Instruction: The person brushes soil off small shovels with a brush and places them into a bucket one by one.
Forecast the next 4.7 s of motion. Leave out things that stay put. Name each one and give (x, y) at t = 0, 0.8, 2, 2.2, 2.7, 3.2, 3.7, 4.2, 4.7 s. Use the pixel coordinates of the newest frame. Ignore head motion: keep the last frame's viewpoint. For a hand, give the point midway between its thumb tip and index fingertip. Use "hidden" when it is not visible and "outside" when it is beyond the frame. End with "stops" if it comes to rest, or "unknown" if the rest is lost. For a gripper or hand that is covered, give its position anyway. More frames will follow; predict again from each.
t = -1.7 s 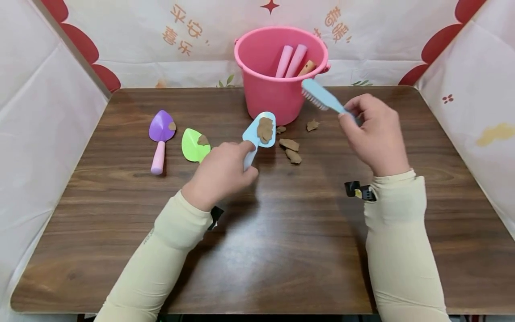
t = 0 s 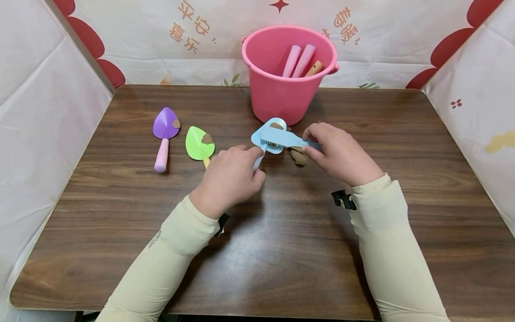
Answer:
light blue brush: (290, 139) (299, 129) (290, 136) (286, 144) (297, 137) (288, 144) (293, 136) (312, 123) (318, 119)
light blue shovel: (263, 149) (264, 151) (264, 152) (263, 154) (268, 155) (265, 153) (266, 156) (268, 159) (262, 151)
right hand: (312, 148) (319, 140) (314, 148) (311, 154) (319, 147) (315, 150) (317, 147) (333, 134) (339, 129)

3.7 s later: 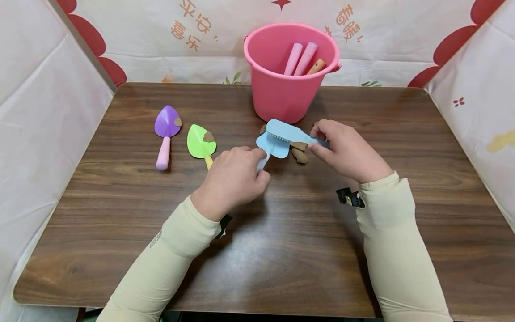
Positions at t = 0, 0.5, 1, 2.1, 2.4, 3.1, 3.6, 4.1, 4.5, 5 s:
light blue brush: (295, 134) (314, 122) (320, 117) (308, 116) (295, 124) (296, 130) (291, 134) (296, 129) (300, 123) (293, 133)
left hand: (262, 173) (263, 176) (268, 170) (273, 170) (274, 167) (279, 169) (277, 169) stops
right hand: (319, 145) (335, 132) (341, 128) (332, 127) (320, 136) (318, 140) (318, 141) (319, 140) (324, 134) (317, 142)

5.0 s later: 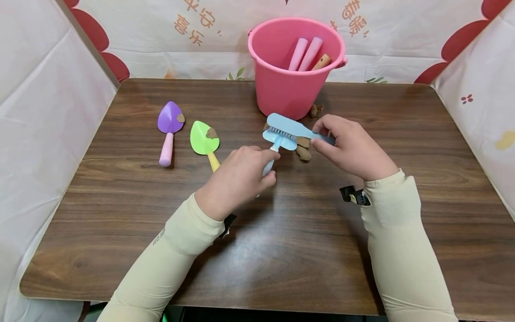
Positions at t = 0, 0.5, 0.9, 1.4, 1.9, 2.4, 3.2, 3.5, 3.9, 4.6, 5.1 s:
light blue brush: (298, 130) (311, 122) (306, 121) (300, 129) (296, 135) (319, 114) (319, 116) (320, 116) (319, 116) (323, 114) (324, 113)
light blue shovel: (275, 147) (276, 151) (273, 149) (274, 147) (276, 147) (267, 125) (277, 64) (278, 58) (279, 53) (314, 59) (314, 59)
left hand: (279, 169) (280, 172) (277, 170) (280, 166) (282, 165) (275, 142) (283, 50) (290, 55) (287, 57) (236, 149) (233, 169)
right hand: (322, 140) (333, 132) (330, 131) (324, 138) (323, 140) (342, 126) (342, 129) (342, 128) (342, 129) (344, 126) (347, 125)

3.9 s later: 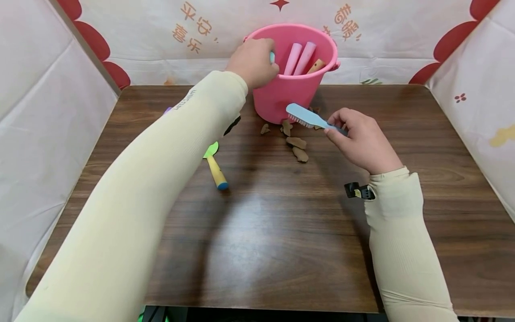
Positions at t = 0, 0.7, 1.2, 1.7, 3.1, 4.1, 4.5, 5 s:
light blue brush: (313, 118) (316, 116) (317, 115) (317, 113) (295, 138) (297, 136) (299, 133) (305, 126)
light blue shovel: (272, 58) (306, 63) stops
green shovel with yellow handle: (211, 158) (211, 158) (214, 149) (240, 138) (268, 150) stops
left hand: (281, 62) (233, 152) (230, 171) (248, 156) (277, 171) stops
right hand: (335, 130) (337, 127) (340, 126) (340, 124) (317, 147) (320, 144) (321, 141) (326, 136)

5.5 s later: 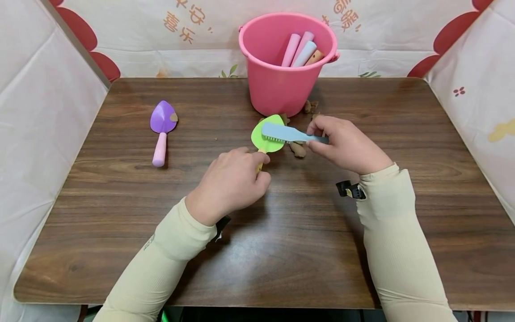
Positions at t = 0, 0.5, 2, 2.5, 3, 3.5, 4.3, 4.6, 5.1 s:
light blue brush: (292, 134) (295, 130) (300, 117) (306, 110) (309, 106) (287, 127) (299, 119) (296, 114) (298, 118)
green shovel with yellow handle: (263, 150) (263, 150) (262, 150) (263, 150) (266, 144) (269, 145) (276, 155) (273, 154) (275, 150)
left hand: (272, 168) (271, 168) (272, 174) (265, 176) (272, 174) (275, 175) (280, 183) stops
right hand: (317, 141) (319, 139) (327, 126) (333, 119) (336, 116) (317, 133) (323, 129) stops

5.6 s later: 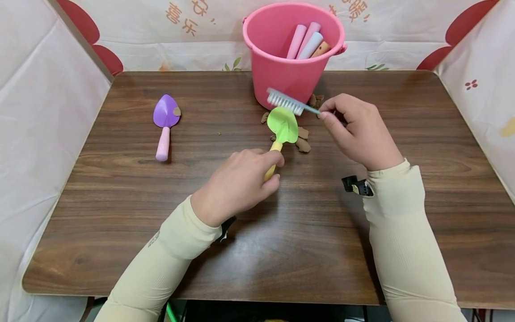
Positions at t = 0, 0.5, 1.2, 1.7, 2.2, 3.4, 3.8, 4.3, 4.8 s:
light blue brush: (299, 104) (322, 105) (322, 113) (322, 114) (321, 114) (325, 110) (324, 106) (299, 119) (293, 137)
green shovel with yellow handle: (278, 143) (282, 139) (277, 36) (301, 41) (326, 47) stops
purple shovel with pink handle: (166, 127) (166, 127) (166, 127) (166, 127) (166, 127) (168, 123) (200, 117) (269, 140) (264, 146)
left hand: (284, 173) (288, 169) (284, 57) (301, 43) (299, 53) (179, 141) (206, 136) (266, 158) (258, 167)
right hand: (330, 117) (341, 116) (342, 122) (341, 123) (341, 124) (346, 121) (345, 117) (322, 130) (312, 144)

